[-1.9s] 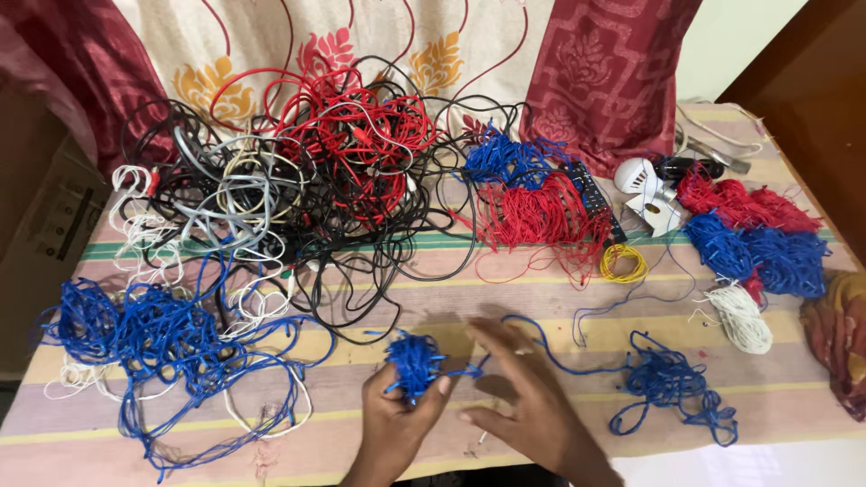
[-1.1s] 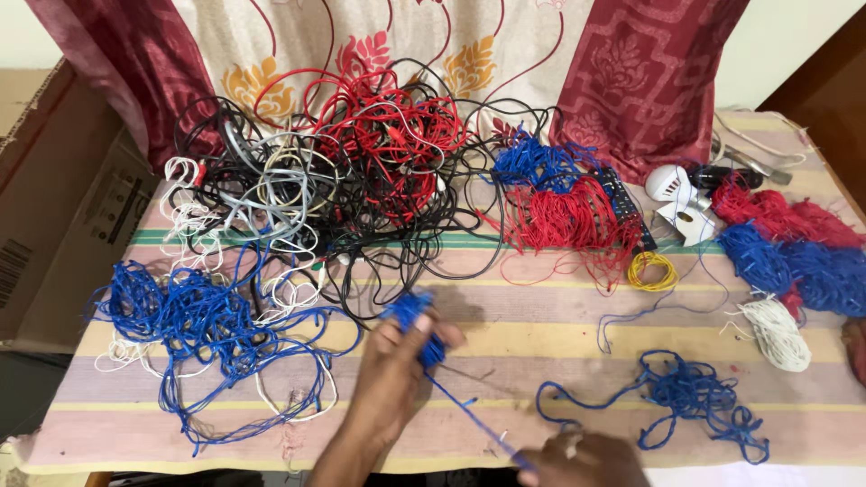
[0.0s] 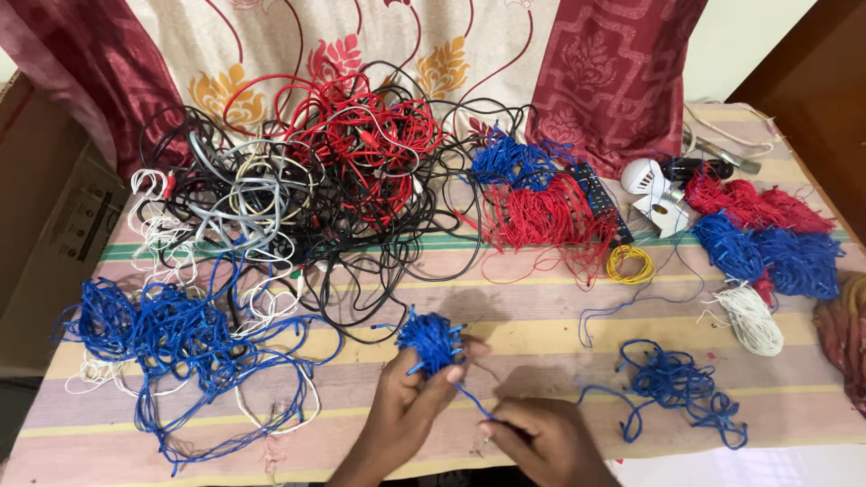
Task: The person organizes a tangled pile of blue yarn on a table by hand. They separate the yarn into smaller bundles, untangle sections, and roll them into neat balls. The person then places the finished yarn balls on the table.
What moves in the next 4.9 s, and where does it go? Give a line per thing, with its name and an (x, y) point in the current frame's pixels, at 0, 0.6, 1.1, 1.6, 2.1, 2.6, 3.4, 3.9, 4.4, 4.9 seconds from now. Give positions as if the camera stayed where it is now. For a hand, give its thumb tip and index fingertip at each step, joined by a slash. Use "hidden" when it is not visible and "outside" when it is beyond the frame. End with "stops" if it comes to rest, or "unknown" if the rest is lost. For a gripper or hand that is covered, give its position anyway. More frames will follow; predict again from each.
blue yarn bundle: (429, 341) (493, 423) (451, 360) (456, 374) (470, 407) (446, 363) (513, 452) (425, 338) (481, 393) (432, 349)
left hand: (454, 375)/(464, 362) (511, 481)/(517, 448) (481, 406)/(486, 385) (486, 418)/(471, 397) (494, 449)/(508, 426) (480, 409)/(473, 376) outside/(528, 477) (459, 366)/(459, 352) (497, 446)/(491, 422) (469, 392)/(472, 371)
right hand: (484, 431)/(500, 429) (507, 376)/(512, 374) (483, 419)/(484, 403) (550, 403)/(550, 383) (490, 428)/(475, 393) (532, 399)/(529, 385) (507, 403)/(500, 395) (521, 429)/(528, 423) (539, 395)/(548, 378) (486, 424)/(489, 416)

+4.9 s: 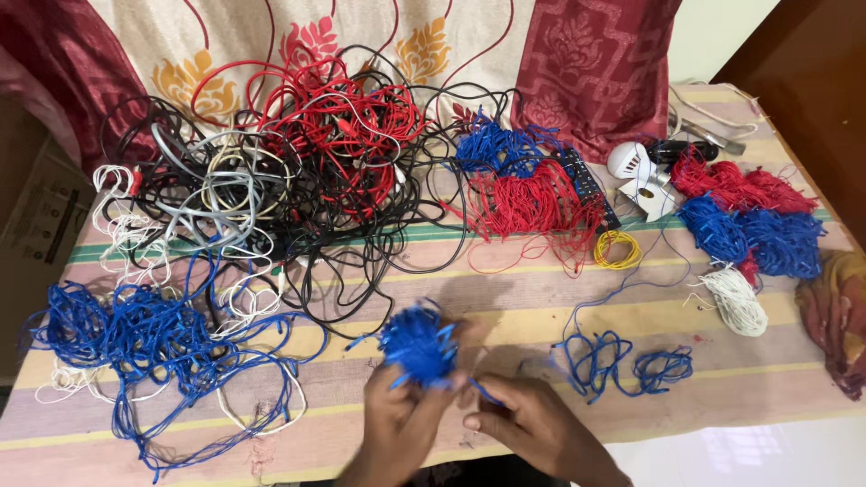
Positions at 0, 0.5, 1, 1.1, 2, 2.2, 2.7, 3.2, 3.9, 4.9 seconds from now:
blue yarn bundle: (418, 345) (456, 370) (445, 393) (413, 348) (502, 435) (441, 373) (464, 371) (469, 422) (467, 375) (474, 399)
left hand: (457, 388)/(459, 366) (481, 414)/(481, 389) (462, 427)/(477, 393) (445, 383)/(453, 356) (510, 477)/(527, 452) (468, 408)/(477, 386) (485, 418)/(478, 392) (464, 438)/(490, 419) (488, 427)/(479, 399) (477, 429)/(485, 423)
right hand: (475, 418)/(478, 410) (541, 390)/(537, 372) (474, 411)/(468, 370) (473, 419)/(468, 397) (485, 372)/(477, 378) (478, 405)/(476, 389) (516, 407)/(519, 387) (483, 381)/(476, 378) (518, 408)/(516, 390) (488, 423)/(479, 380)

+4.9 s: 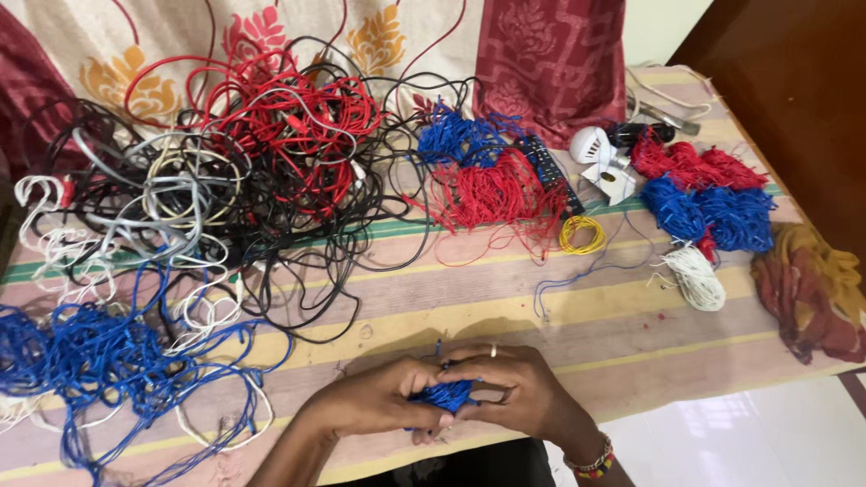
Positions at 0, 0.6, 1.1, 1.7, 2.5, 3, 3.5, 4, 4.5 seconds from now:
blue yarn bundle: (444, 395) (448, 388) (452, 395) (442, 388) (448, 414) (442, 400) (443, 401) (440, 406) (444, 398)
left hand: (447, 425)/(456, 418) (455, 420)/(472, 392) (453, 426)/(454, 332) (464, 443)/(433, 312) (462, 485)/(485, 363) (478, 461)/(444, 323) (437, 434)/(443, 337) (447, 448)/(455, 358) (437, 420)/(432, 371)
right hand: (459, 418)/(448, 376) (466, 405)/(450, 360) (463, 415)/(450, 374) (472, 398)/(465, 369) (471, 398)/(456, 382) (470, 392)/(450, 363) (465, 397)/(457, 370) (466, 402)/(448, 377) (463, 403)/(449, 363)

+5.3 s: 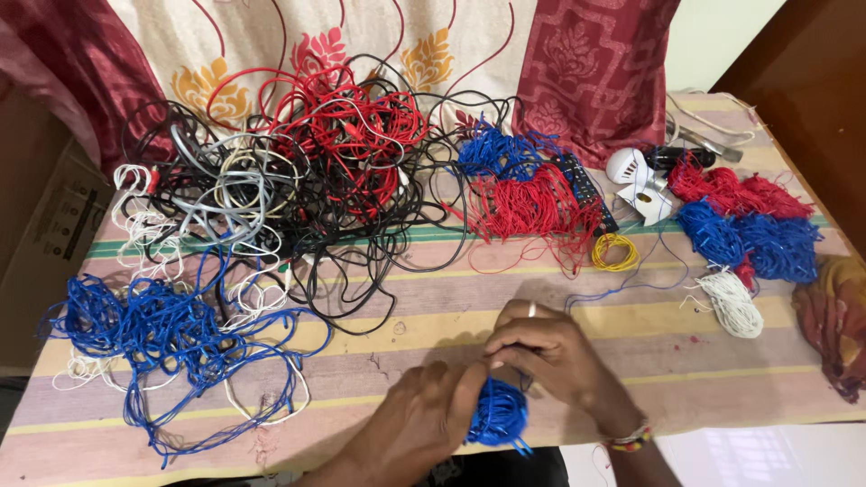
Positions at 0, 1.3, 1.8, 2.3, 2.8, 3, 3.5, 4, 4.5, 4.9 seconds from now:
blue yarn bundle: (495, 411) (395, 326) (316, 330) (435, 370) (461, 359) (464, 361) (478, 378) (477, 367) (515, 430) (476, 373)
left hand: (448, 403)/(471, 357) (425, 342)/(413, 318) (346, 329)/(341, 330) (444, 396)/(434, 345) (454, 380)/(443, 344) (456, 383)/(438, 346) (443, 376)/(445, 353) (436, 382)/(446, 344) (473, 409)/(481, 395) (444, 378)/(451, 342)
right hand: (497, 360)/(495, 353) (533, 369)/(531, 369) (734, 375)/(723, 380) unknown

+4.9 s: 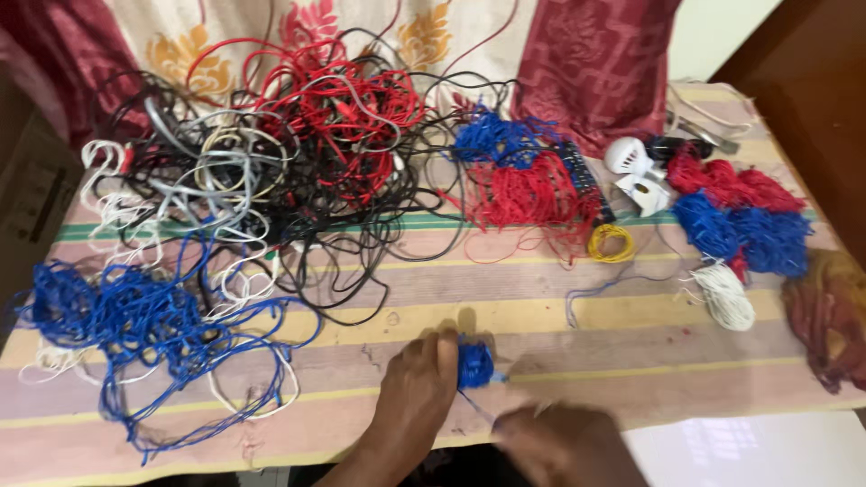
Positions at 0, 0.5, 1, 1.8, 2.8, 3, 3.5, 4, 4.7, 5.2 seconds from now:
blue yarn bundle: (472, 365) (469, 368) (498, 408) (461, 353) (491, 362) (520, 370) (746, 334) (742, 300) (740, 293) (753, 297)
left hand: (440, 370)/(447, 334) (443, 382)/(443, 348) (455, 404)/(472, 373) (461, 382)/(443, 344) (475, 384)/(475, 355) (484, 403)/(482, 353) (455, 378)/(448, 351) (455, 379)/(450, 356) stops
right hand: (514, 437)/(507, 429) (472, 415)/(470, 411) (501, 363)/(496, 356) (504, 406)/(488, 387) (493, 387)/(481, 366) (532, 377)/(511, 364) (746, 340)/(736, 345) (736, 305)/(749, 293) (738, 301)/(752, 278) (639, 221)/(629, 188)

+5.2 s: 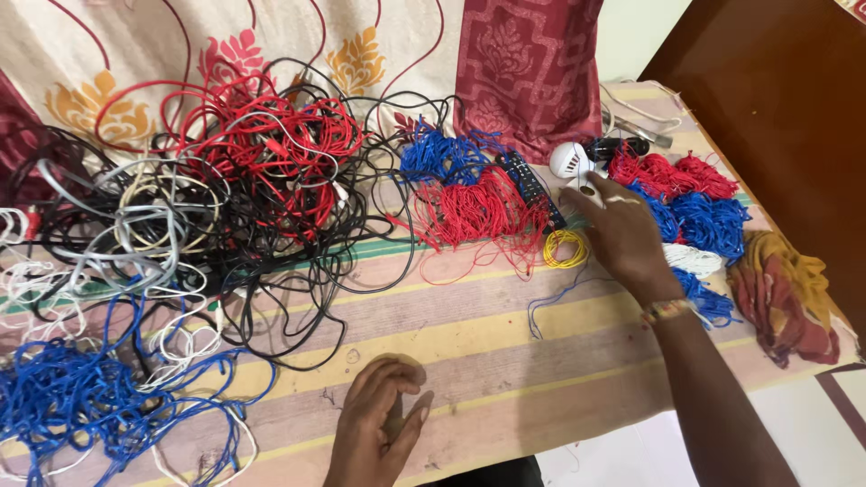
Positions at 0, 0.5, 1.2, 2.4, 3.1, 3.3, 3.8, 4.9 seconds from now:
blue yarn bundle: (658, 212) (658, 212) (658, 212) (635, 204) (782, 187) (778, 201) (547, 322) (462, 342)
left hand: (421, 411)/(413, 393) (421, 400)/(439, 388) (356, 397)/(342, 369) (235, 380)/(218, 346) (227, 384)/(207, 362) (259, 389)/(250, 370) (456, 387)/(438, 319) (461, 347)/(474, 317)
right hand: (586, 227)/(572, 197) (546, 393)/(540, 364) (512, 380)/(511, 371) (619, 221)/(628, 180) (796, 179)/(796, 170) (775, 176)/(768, 164) (553, 337)/(529, 286) (482, 359)/(467, 324)

